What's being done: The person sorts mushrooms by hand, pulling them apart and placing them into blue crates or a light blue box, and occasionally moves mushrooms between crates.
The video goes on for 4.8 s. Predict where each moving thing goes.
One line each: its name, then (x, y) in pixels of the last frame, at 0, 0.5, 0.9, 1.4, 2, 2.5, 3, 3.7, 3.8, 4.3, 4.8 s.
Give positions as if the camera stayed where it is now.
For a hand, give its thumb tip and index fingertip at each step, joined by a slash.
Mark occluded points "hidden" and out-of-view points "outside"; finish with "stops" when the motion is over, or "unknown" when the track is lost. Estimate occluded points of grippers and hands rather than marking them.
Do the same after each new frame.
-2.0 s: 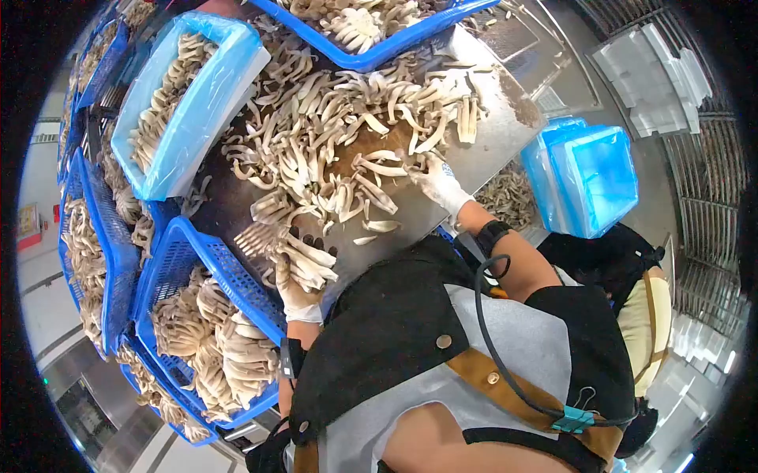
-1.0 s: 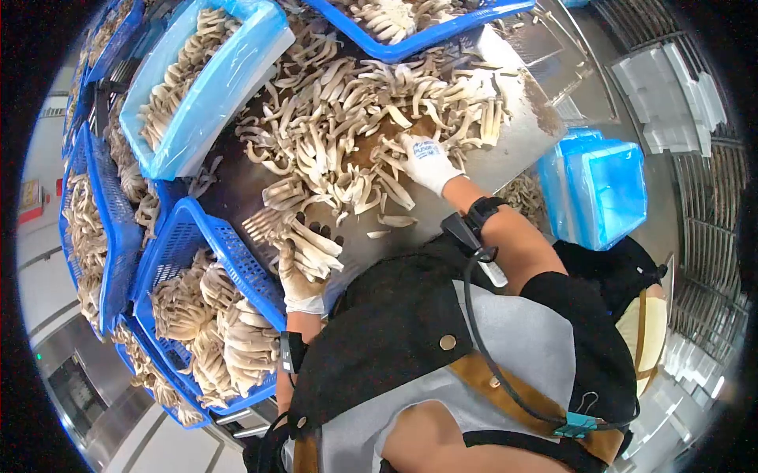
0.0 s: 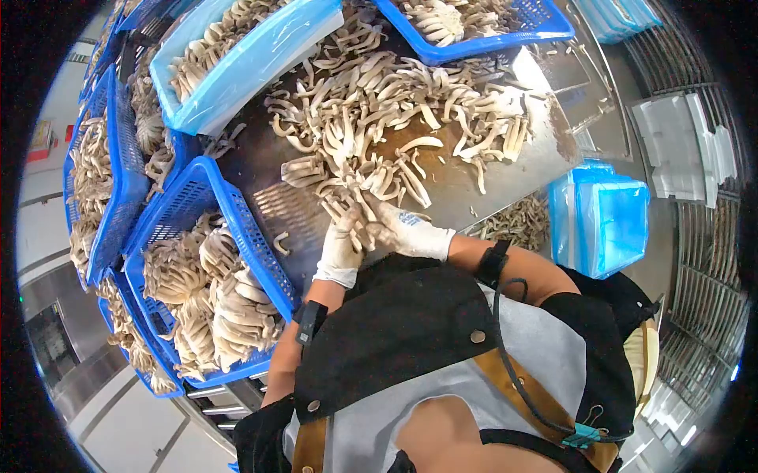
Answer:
bunch of mushrooms: (358, 220) (346, 216) (359, 219) (346, 209) (368, 237) (341, 183) (164, 37) (213, 45) (207, 42) hidden hidden
left hand: (355, 210)/(355, 199) (347, 211)/(352, 200) (335, 195)/(340, 201) (315, 191)/(325, 193) (375, 244)/(380, 230) (360, 218)/(350, 185) (172, 42)/(181, 33) (162, 376)/(162, 349) (191, 408)/(188, 381) (284, 418)/(295, 389) (332, 328)/(336, 313)
right hand: (372, 232)/(366, 195) (369, 199)/(365, 184) (370, 240)/(366, 217) (365, 224)/(359, 205) (370, 244)/(360, 236) (334, 203)/(338, 178) (166, 44)/(167, 36) (229, 47)/(225, 52) (227, 36)/(220, 39) (436, 234)/(423, 231) (364, 139)/(360, 118)

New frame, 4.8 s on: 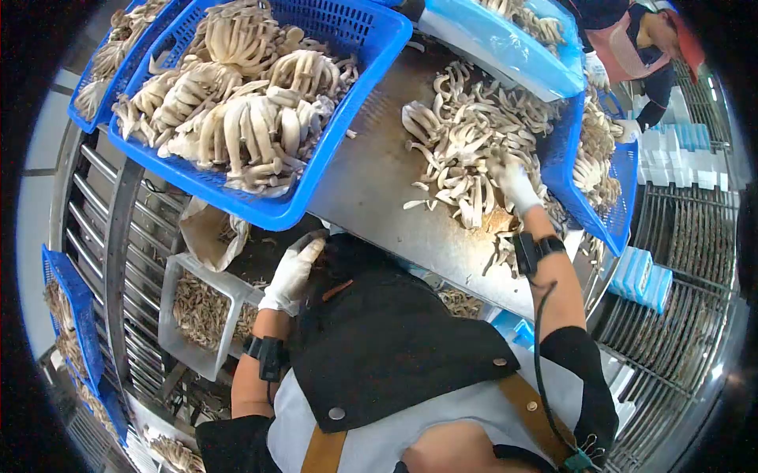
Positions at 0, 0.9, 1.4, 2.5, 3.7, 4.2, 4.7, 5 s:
bunch of mushrooms: hidden hidden hidden hidden (470, 159) (431, 156) (447, 170) (462, 192)
handful of loose mushrooms: hidden (470, 158) (506, 140) hidden hidden hidden hidden hidden
left hand: (323, 240)/(329, 234) (390, 188)/(389, 183) (444, 171)/(438, 169) (454, 104)/(452, 83) (471, 184)/(474, 164) (439, 163)/(444, 157) (457, 188)/(450, 186) (464, 232)/(466, 225)
right hand: (489, 163)/(495, 151) (452, 179)/(469, 149) (535, 170)/(516, 145) (437, 169)/(438, 151) (486, 190)/(506, 180) (495, 192)/(489, 183) (499, 286)/(509, 277) (457, 196)/(451, 183)

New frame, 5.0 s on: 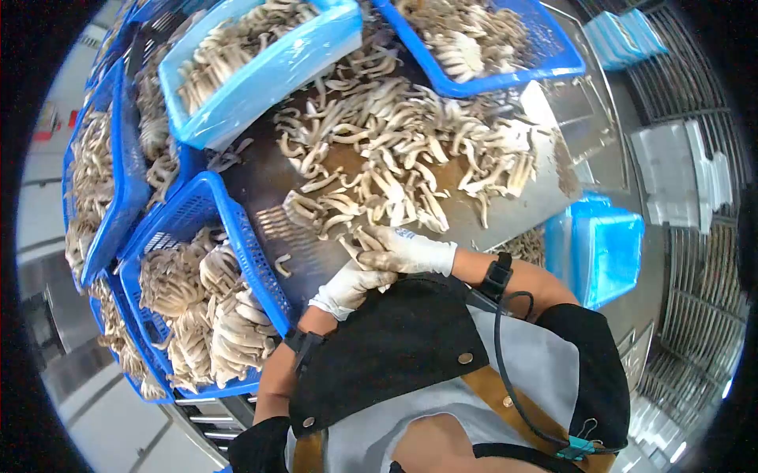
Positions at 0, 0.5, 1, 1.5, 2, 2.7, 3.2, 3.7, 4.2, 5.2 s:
bunch of mushrooms: (365, 246) (297, 233) (309, 188) (277, 27) (243, 53) hidden hidden hidden hidden hidden
left hand: (394, 278)/(394, 265) (326, 243)/(319, 230) (331, 207)/(323, 198) (299, 201)/(302, 190) (275, 215)/(284, 201) (348, 191)/(313, 175) (416, 204)/(398, 167) (419, 211)/(395, 193) (398, 194)/(396, 201) (421, 173)/(424, 170)
right hand: (360, 263)/(358, 236) (378, 125)/(386, 101) (320, 197)/(315, 170) (254, 27)/(258, 11) (249, 53)/(254, 45) (406, 229)/(406, 184) (437, 182)/(440, 152) (448, 187)/(442, 170) (455, 194)/(443, 174) (448, 180)/(443, 154)

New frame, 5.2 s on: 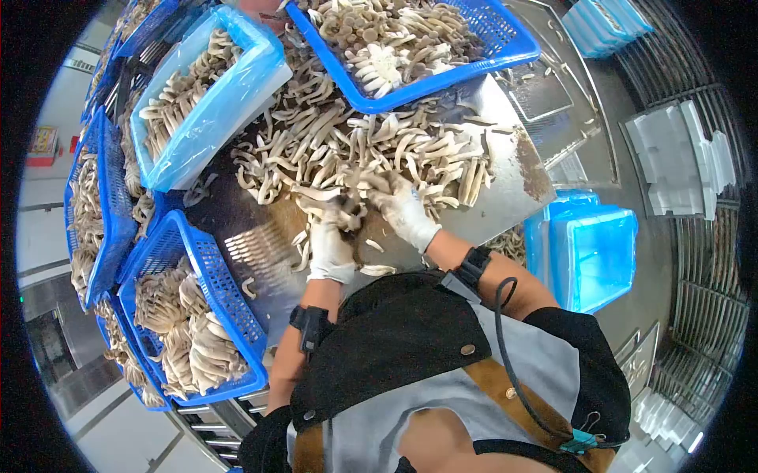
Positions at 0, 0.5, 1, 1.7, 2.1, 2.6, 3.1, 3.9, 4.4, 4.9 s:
long pale mushroom: hidden hidden hidden hidden (308, 211) (124, 117) (157, 123) hidden hidden hidden
left hand: (336, 200)/(343, 195) (383, 218)/(374, 199) (361, 227)/(360, 223) (340, 219)/(327, 204) (323, 215)/(323, 206) (143, 121)/(133, 114) (164, 127)/(149, 129) (309, 178)/(308, 170) (334, 136)/(330, 124) (238, 169)/(235, 162)
right hand: (370, 202)/(366, 176) (413, 201)/(421, 185) (381, 221)/(382, 198) (442, 187)/(447, 175) (383, 215)/(378, 209) (393, 175)/(389, 160) (441, 133)/(455, 120) (362, 155)/(359, 134) (372, 166)/(367, 157) (333, 148)/(336, 125)

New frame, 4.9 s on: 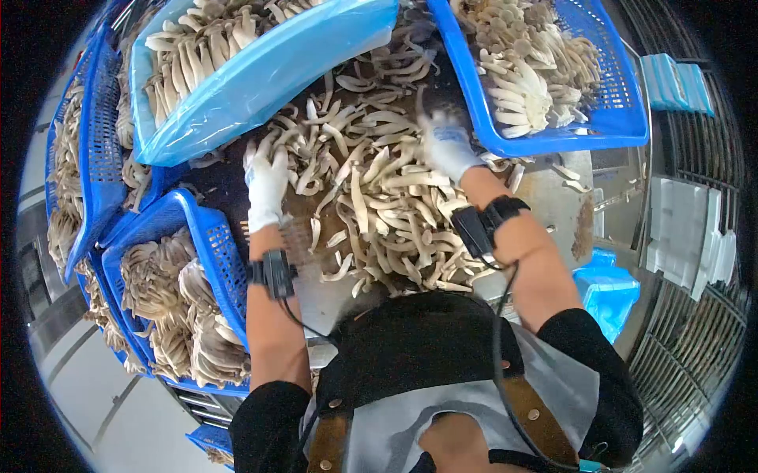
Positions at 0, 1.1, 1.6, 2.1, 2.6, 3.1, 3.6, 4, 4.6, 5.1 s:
handful of loose mushrooms: hidden (417, 243) (428, 212) (513, 237) (632, 207) (631, 183) (631, 183) hidden hidden hidden
handful of loose mushrooms: hidden hidden hidden hidden hidden (409, 269) (471, 258) (627, 205) (621, 177) (621, 177)
heap of loose mushrooms: hidden hidden hidden hidden hidden hidden hidden hidden (449, 202) (445, 218)
left hand: (280, 146)/(274, 133) (352, 277)/(334, 237) (380, 231)/(369, 190) (528, 263)/(528, 229) (613, 220)/(618, 172) (380, 307)/(357, 271) (464, 302)/(488, 239) (662, 255)/(677, 206) (422, 186)/(399, 153) (436, 132)/(424, 111)
right hand: (413, 154)/(421, 123) (479, 279)/(480, 217) (436, 277)/(458, 214) (479, 271)/(522, 226) (641, 214)/(652, 211) (449, 305)/(450, 278) (467, 297)/(501, 241) (641, 234)/(643, 226) (476, 216)/(491, 195) (537, 154)/(546, 143)

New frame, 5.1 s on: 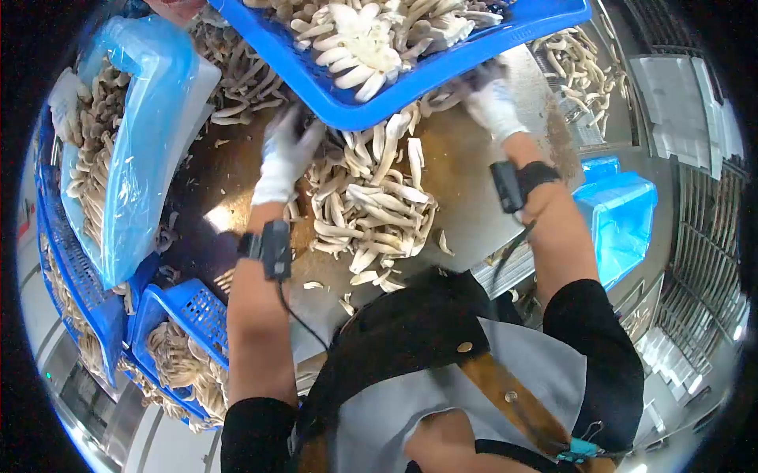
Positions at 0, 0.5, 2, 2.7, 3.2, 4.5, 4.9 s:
heap of loose mushrooms: (373, 207) (374, 237) (376, 213) (375, 266) (357, 276) (369, 247) (388, 240)
left hand: (318, 125)/(302, 108) (342, 278)/(318, 226) (407, 284)/(389, 245) (356, 276)/(353, 258) (306, 273)/(290, 263) (376, 284)/(376, 278) (398, 258)/(382, 237)
right hand: (461, 84)/(468, 66) (431, 254)/(420, 198) (453, 270)/(452, 244) (395, 291)/(385, 254) (399, 270)/(389, 238) (392, 279)/(383, 266) (420, 259)/(409, 248)

